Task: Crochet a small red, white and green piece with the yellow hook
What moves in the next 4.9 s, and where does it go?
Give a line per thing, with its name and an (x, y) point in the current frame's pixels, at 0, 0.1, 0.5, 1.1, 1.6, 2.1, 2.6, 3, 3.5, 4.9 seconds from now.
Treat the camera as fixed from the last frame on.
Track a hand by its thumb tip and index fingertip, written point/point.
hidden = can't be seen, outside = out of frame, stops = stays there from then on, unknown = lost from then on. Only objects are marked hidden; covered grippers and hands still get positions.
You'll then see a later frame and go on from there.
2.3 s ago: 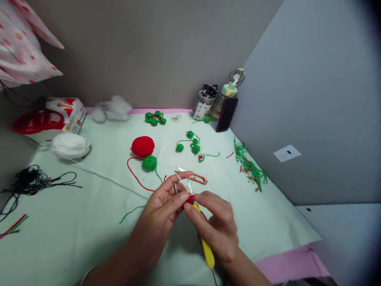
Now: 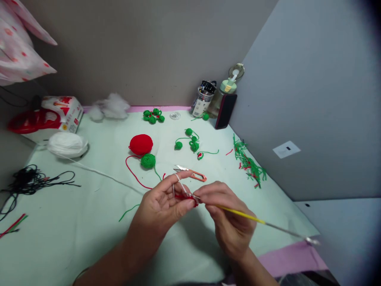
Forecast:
yellow crochet hook: (239, 214) (222, 241) (241, 200) (230, 193) (224, 180) (229, 181) (245, 211) (207, 241) (229, 207) (217, 181)
small red and white crochet piece: (188, 199) (183, 199) (186, 197) (191, 196) (188, 200) (188, 196) (187, 197) (189, 195) (190, 197) (180, 193)
left hand: (198, 198)/(193, 174) (199, 196)/(194, 172) (190, 188)/(192, 172) (196, 193)/(194, 172) (191, 195)/(195, 177) (193, 192)/(191, 173) (193, 191)/(192, 174) (193, 190)/(191, 171) (193, 188)/(189, 169) (190, 192)/(186, 184)
right hand: (205, 203)/(197, 200) (198, 204)/(188, 201) (215, 193)/(210, 192) (206, 190)/(202, 189) (215, 180)/(208, 187) (213, 181)/(206, 185) (213, 201)/(203, 198) (192, 205)/(186, 199) (197, 196)/(189, 192) (203, 179)/(194, 183)

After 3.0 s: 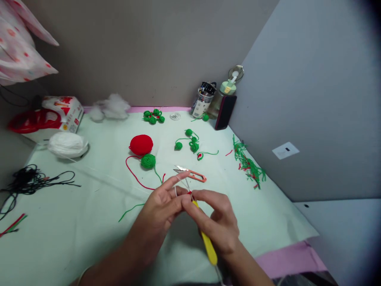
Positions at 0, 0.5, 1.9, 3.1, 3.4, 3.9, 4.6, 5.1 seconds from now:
yellow crochet hook: (207, 241) (229, 207) (218, 181) (160, 244) (156, 275) outside (122, 222) (135, 215)
small red and white crochet piece: (189, 195) (190, 198) (180, 193) (121, 274) (118, 274) outside (121, 234) (131, 226)
orange thread snips: (192, 174) (192, 174) (192, 174) (192, 174) (192, 174) (185, 178) (161, 238) (155, 230)
left hand: (193, 190)/(191, 171) (194, 189)/(189, 169) (190, 193)/(186, 184) (118, 257)/(118, 258) (117, 258)/(122, 256) (81, 274)/(73, 271) (139, 226)/(127, 223) (147, 218)/(139, 215)
right hand: (192, 205)/(186, 200) (197, 196)/(190, 192) (203, 179)/(194, 183) (121, 269)/(123, 263) (126, 267)/(137, 261) (188, 174)/(186, 177) (153, 228)/(150, 211) (156, 220)/(156, 206)

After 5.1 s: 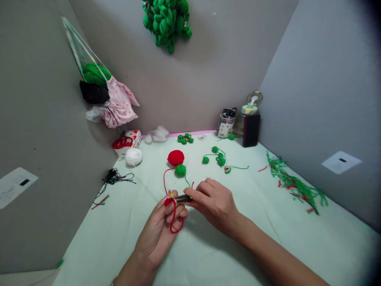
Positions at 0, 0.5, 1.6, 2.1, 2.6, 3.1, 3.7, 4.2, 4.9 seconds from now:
yellow crochet hook: (172, 195) (173, 187) (186, 204) (230, 214) outside outside (239, 264) (234, 252) (240, 238)
small red and white crochet piece: (169, 202) (172, 204) (164, 206) (141, 190) outside (182, 269) (196, 235) stops
orange thread snips: (186, 199) (185, 199) (205, 191) (217, 196) stops
left hand: (180, 198)/(175, 196) (184, 205)/(175, 206) (170, 191)/(167, 202) (156, 159)/(139, 189) unknown
right hand: (186, 199)/(186, 194) (187, 196)/(185, 193) (202, 194)/(196, 183) (133, 263)/(139, 206) (185, 201)/(184, 208) (200, 281)/(186, 272) (203, 240)/(201, 241) (201, 234)/(200, 235) (211, 229)/(203, 227)

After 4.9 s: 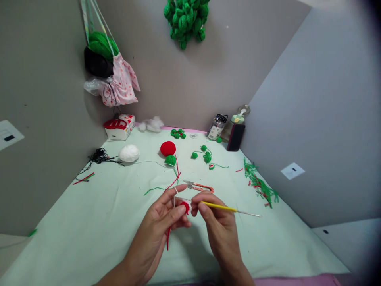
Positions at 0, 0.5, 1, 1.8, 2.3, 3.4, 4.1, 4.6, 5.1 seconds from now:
yellow crochet hook: (220, 207) (221, 214) (228, 203) (218, 252) (206, 249) (224, 214) (220, 241) (208, 246) (225, 205)
left hand: (188, 201)/(187, 186) (191, 205)/(188, 186) (187, 204)/(187, 187) (190, 204)/(191, 192) (192, 203)/(191, 190) (193, 206)/(191, 185) (189, 203)/(189, 188) stops
right hand: (198, 201)/(192, 200) (198, 205)/(191, 207) (212, 201)/(199, 208) (197, 221)/(188, 212) (193, 219)/(187, 209) (200, 206)/(193, 209) (199, 217)/(188, 210) (196, 216)/(186, 211) (205, 202)/(198, 204)

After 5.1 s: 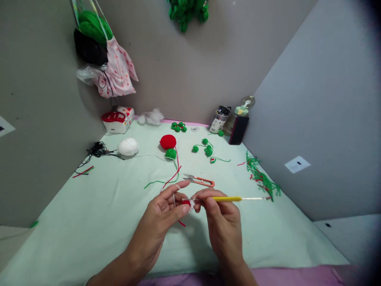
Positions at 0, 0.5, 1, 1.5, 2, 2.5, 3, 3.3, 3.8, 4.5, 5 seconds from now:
yellow crochet hook: (226, 199) (235, 221) (238, 225) (231, 243) (229, 210) (227, 203) (229, 204) (197, 246) (211, 230) (223, 195) (229, 222)
right hand: (205, 196)/(198, 198) (209, 213)/(198, 211) (207, 215)/(197, 213) (204, 220)/(192, 213) (206, 204)/(196, 206) (205, 199)/(197, 200) (209, 202)/(197, 202) (192, 216)/(178, 208) (192, 209)/(183, 201) (210, 195)/(198, 200) (202, 208)/(192, 202)

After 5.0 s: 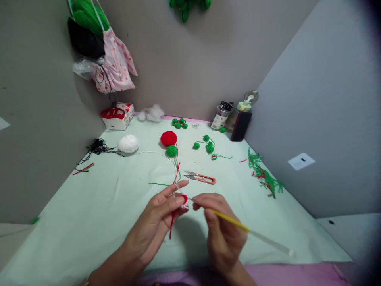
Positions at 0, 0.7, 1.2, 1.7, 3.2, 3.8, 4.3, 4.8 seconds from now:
yellow crochet hook: (231, 220) (228, 205) (234, 199) (228, 193) (225, 205) (231, 214) (228, 203) (232, 200)
small red and white crochet piece: (184, 203) (188, 205) (181, 197) (184, 204) (186, 206) (181, 204) (182, 204) (177, 197)
right hand: (203, 205)/(193, 200) (206, 197)/(197, 199) (209, 194)/(202, 195) (212, 193)/(201, 196) (203, 198)/(195, 200) (206, 209)/(194, 204) (206, 200)/(195, 201) (208, 195)/(200, 194)

